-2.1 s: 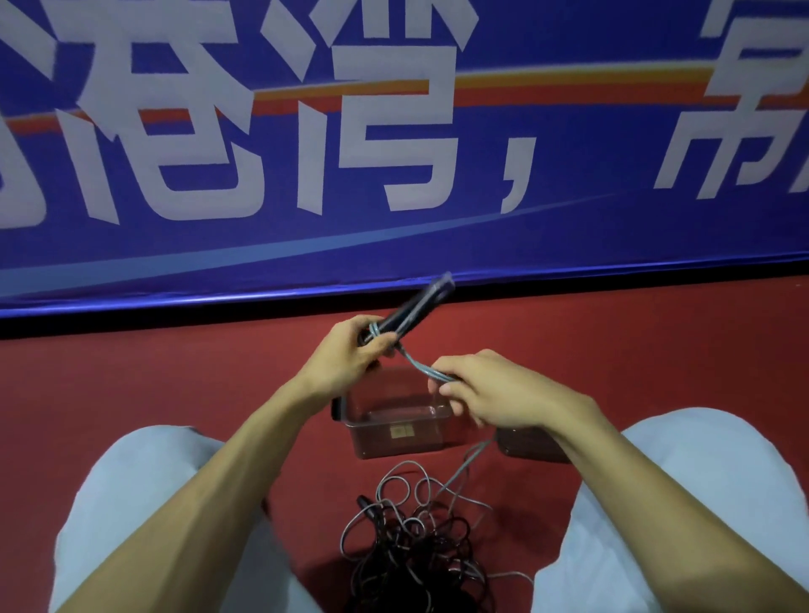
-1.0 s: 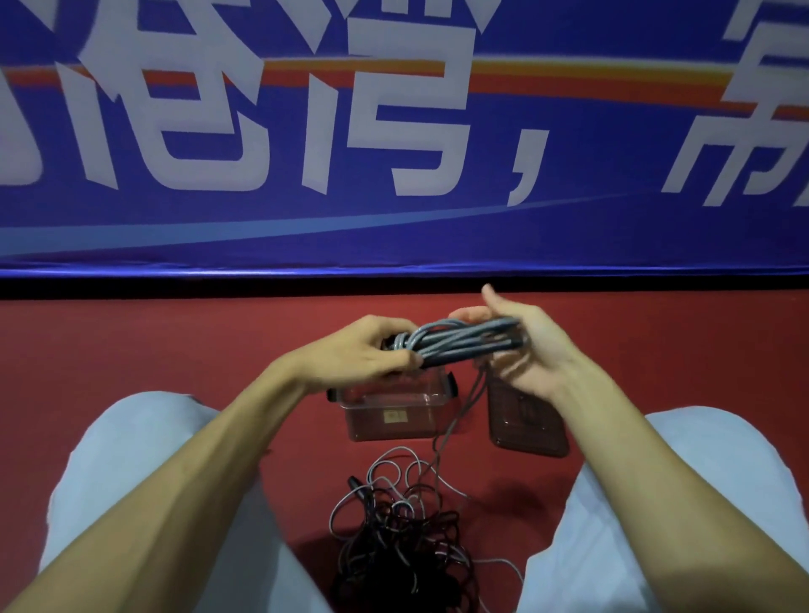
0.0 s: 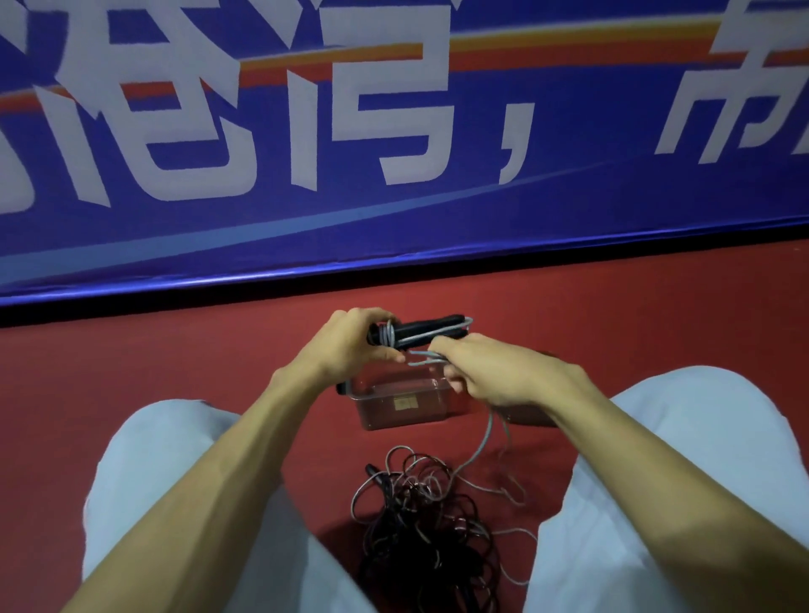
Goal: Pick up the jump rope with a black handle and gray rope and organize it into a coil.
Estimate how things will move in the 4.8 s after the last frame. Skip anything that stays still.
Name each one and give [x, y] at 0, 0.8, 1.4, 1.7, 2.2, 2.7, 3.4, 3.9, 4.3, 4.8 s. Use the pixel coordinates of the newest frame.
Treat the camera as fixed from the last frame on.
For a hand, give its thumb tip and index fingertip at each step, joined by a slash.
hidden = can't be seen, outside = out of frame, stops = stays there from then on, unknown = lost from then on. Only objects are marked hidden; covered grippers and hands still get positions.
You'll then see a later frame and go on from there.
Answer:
gray jump rope with black handles: [397, 334] [430, 374] [409, 295] [395, 300] [410, 365] [423, 348] [404, 293] [403, 344] [430, 367] [417, 296]
left hand: [406, 356]/[394, 317] [434, 387]/[434, 377] [400, 286]/[416, 262] [396, 294]/[392, 295] [404, 380]/[410, 355] [434, 362]/[433, 355] [404, 292]/[407, 291] [409, 365]/[406, 332] [447, 393]/[444, 376] [413, 294]/[422, 253]
right hand: [463, 369]/[447, 371] [439, 347]/[458, 334] [428, 350]/[437, 362] [455, 376]/[445, 376] [444, 348]/[411, 349] [441, 325]/[452, 317] [431, 355]/[451, 371] [436, 353]/[420, 353] [434, 337]/[457, 329] [460, 297]/[445, 286]

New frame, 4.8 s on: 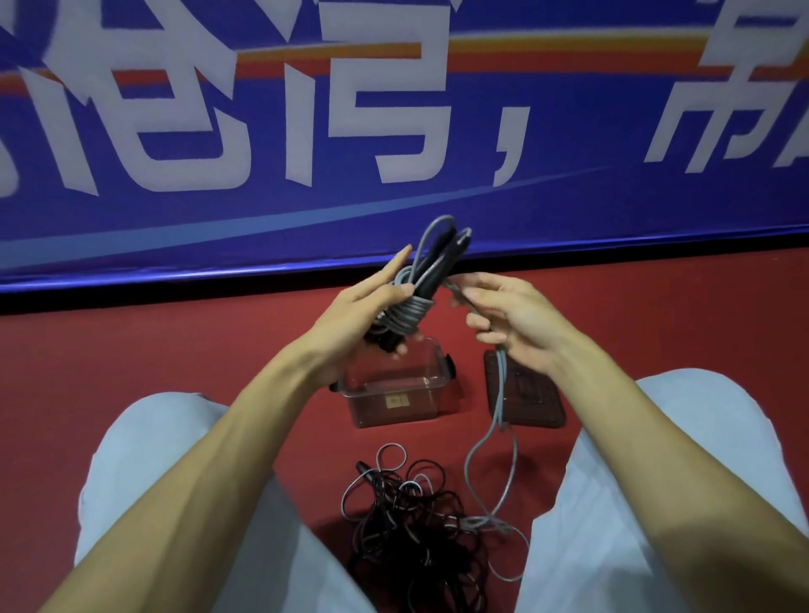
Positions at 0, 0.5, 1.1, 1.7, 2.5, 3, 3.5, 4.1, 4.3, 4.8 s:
gray jump rope with black handles: [417, 294] [395, 312] [428, 361] [426, 346] [403, 316] [402, 337] [422, 364] [415, 327] [398, 312] [397, 328]
left hand: [414, 293]/[424, 253] [404, 301]/[406, 301] [437, 385]/[443, 361] [448, 366]/[436, 346] [409, 298]/[418, 284] [414, 352]/[402, 321] [441, 391]/[433, 345] [422, 309]/[436, 276] [403, 283]/[417, 280] [422, 341]/[401, 315]
right hand: [460, 297]/[445, 286] [451, 363]/[446, 353] [435, 340]/[440, 336] [435, 327]/[450, 327] [438, 349]/[428, 335] [444, 347]/[423, 346] [430, 344]/[473, 329] [455, 306]/[442, 311] [438, 315]/[433, 338] [451, 362]/[445, 363]

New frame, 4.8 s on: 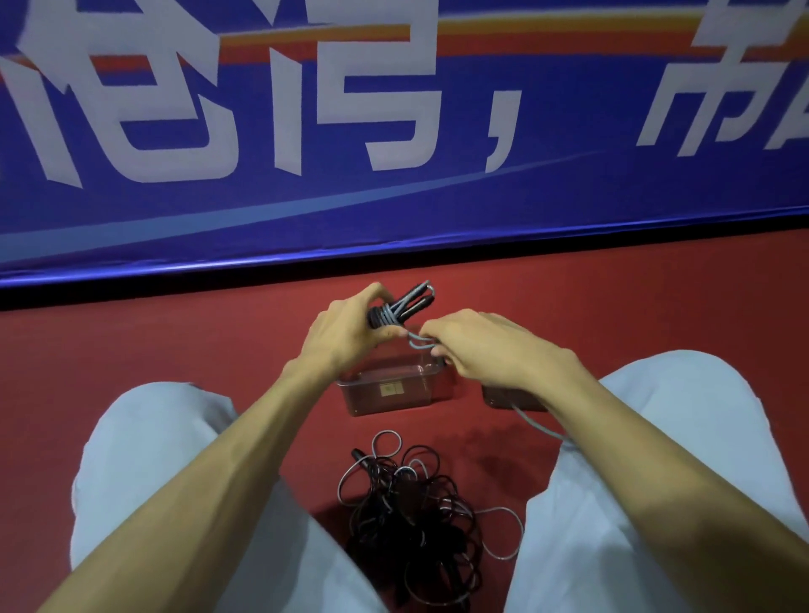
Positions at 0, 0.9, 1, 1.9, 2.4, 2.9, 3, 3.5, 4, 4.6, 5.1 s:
gray jump rope with black handles: [387, 315] [414, 332] [415, 322] [385, 334] [360, 329] [356, 302] [350, 299] [365, 326] [410, 377] [383, 342] [373, 352]
left hand: [412, 327]/[391, 302] [436, 344]/[438, 320] [427, 337]/[437, 317] [396, 317]/[396, 300] [375, 331]/[362, 306] [376, 299]/[368, 286] [371, 293]/[362, 284] [380, 335]/[372, 306] [422, 401]/[426, 376] [388, 314]/[395, 277] [382, 307]/[393, 307]
right hand: [441, 347]/[434, 348] [435, 306]/[435, 311] [443, 302]/[434, 309] [422, 325]/[447, 363] [414, 350]/[414, 367] [393, 345]/[407, 366] [380, 366]/[407, 356] [417, 348]/[419, 351] [423, 326]/[426, 324] [426, 334]/[426, 348] [421, 325]/[394, 318]

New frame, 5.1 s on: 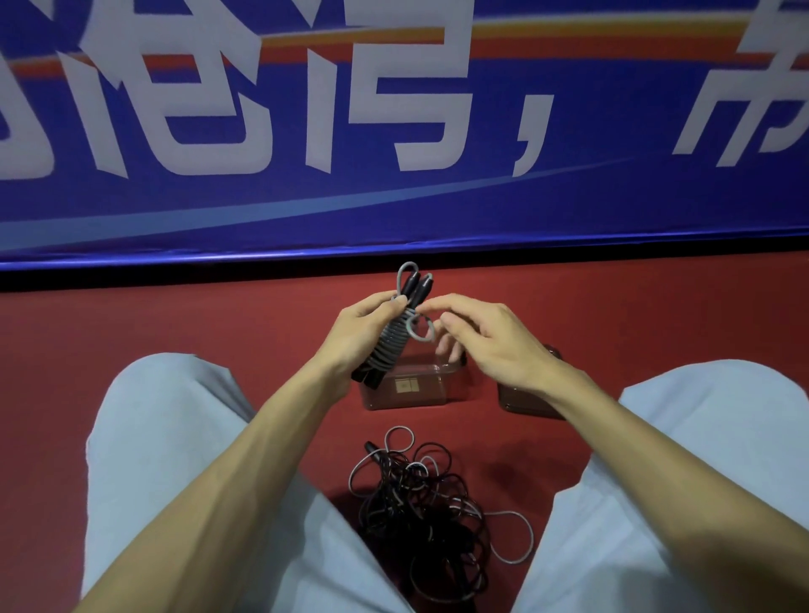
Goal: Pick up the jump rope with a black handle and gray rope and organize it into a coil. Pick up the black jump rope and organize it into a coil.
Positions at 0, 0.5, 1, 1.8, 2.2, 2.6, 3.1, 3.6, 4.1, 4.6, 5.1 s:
gray jump rope with black handles: [393, 339] [406, 349] [413, 357] [421, 341] [400, 330] [333, 349] [276, 390] [254, 429] [274, 429] hidden hidden
black jump rope: [411, 506] [411, 506] [411, 506] [411, 506] [411, 506] [411, 506] [411, 506] [411, 506] [408, 492] [374, 450] [368, 332]
left hand: [404, 296]/[415, 296] [420, 310]/[434, 314] [425, 321]/[441, 324] [439, 341]/[433, 312] [410, 337]/[416, 323] [347, 331]/[346, 317] [281, 397]/[282, 394] [265, 434]/[256, 443] [271, 440]/[259, 428] [286, 421]/[292, 417] [377, 317]/[361, 324]
right hand: [441, 315]/[415, 307] [430, 326]/[442, 306] [443, 308]/[445, 296] [441, 337]/[452, 309] [439, 307]/[454, 306] [375, 283]/[381, 289] [311, 345]/[311, 352] [344, 416]/[338, 415] [363, 450]/[374, 445] [351, 394]/[355, 389] [363, 284]/[370, 277]

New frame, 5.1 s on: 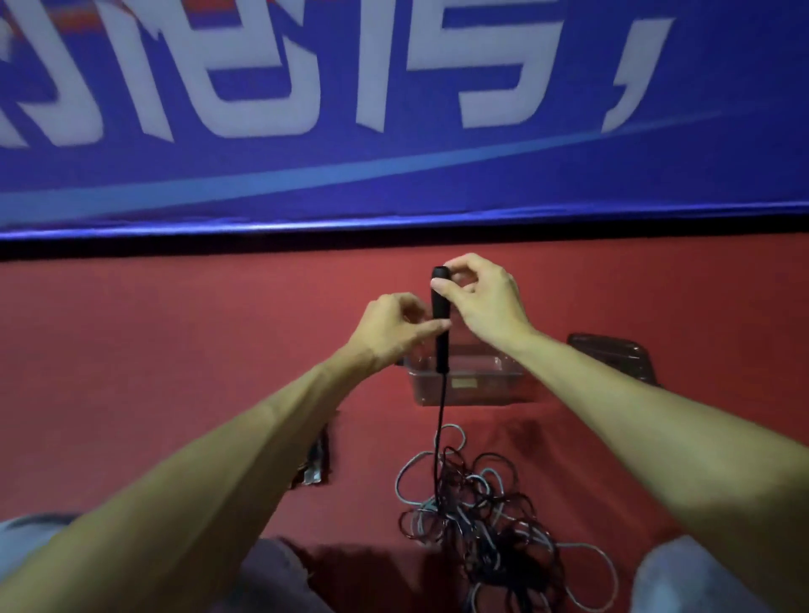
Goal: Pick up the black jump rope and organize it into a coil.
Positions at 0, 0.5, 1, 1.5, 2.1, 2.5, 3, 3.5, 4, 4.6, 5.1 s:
black jump rope: [441, 348] [451, 269] [527, 323] [521, 330] [430, 304] [497, 358] [468, 339] [391, 293] [470, 352] [473, 344] [403, 269]
left hand: [448, 323]/[427, 329] [413, 232]/[422, 249] [509, 317]/[503, 291] [484, 328]/[487, 325] [451, 285]/[455, 291] [511, 366]/[517, 367] [484, 302]/[490, 306] [394, 243]/[404, 247] [493, 358]/[503, 344] [502, 330]/[503, 331] [405, 214]/[411, 219]
right hand: [433, 281]/[440, 272] [492, 245]/[474, 283] [544, 285]/[562, 336] [576, 282]/[531, 339] [543, 327]/[540, 310] [556, 281]/[564, 265] [528, 329]/[514, 310] [479, 362]/[482, 355] [553, 282]/[557, 277] [588, 266]/[591, 261] [464, 388]/[456, 372]

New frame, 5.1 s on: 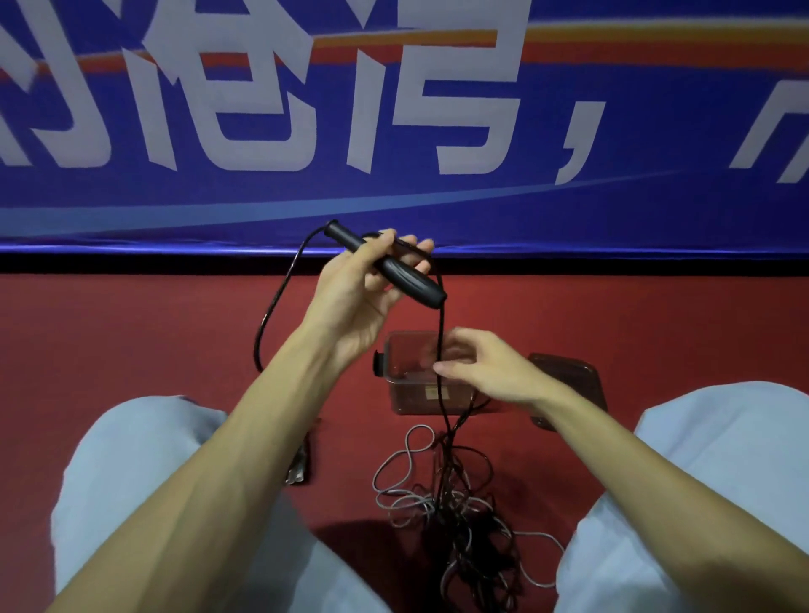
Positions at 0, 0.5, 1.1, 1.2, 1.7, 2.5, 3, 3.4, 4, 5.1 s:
black jump rope: [393, 270] [405, 304] [443, 344] [438, 331] [397, 289] [443, 351] [429, 320] [392, 299] [426, 332] [404, 281]
left hand: [395, 235]/[399, 238] [426, 296]/[431, 292] [469, 345]/[474, 343] [462, 326]/[466, 325] [400, 261]/[402, 262] [465, 367]/[481, 359] [448, 306]/[452, 300] [394, 275]/[393, 269] [447, 337]/[456, 326] [402, 249]/[403, 246]
right hand: [434, 369]/[429, 358] [476, 304]/[471, 298] [538, 273]/[536, 272] [533, 277]/[532, 276] [433, 372]/[420, 351] [515, 276]/[517, 276] [511, 276]/[505, 280] [431, 383]/[425, 370] [478, 305]/[484, 294] [448, 352]/[433, 341]

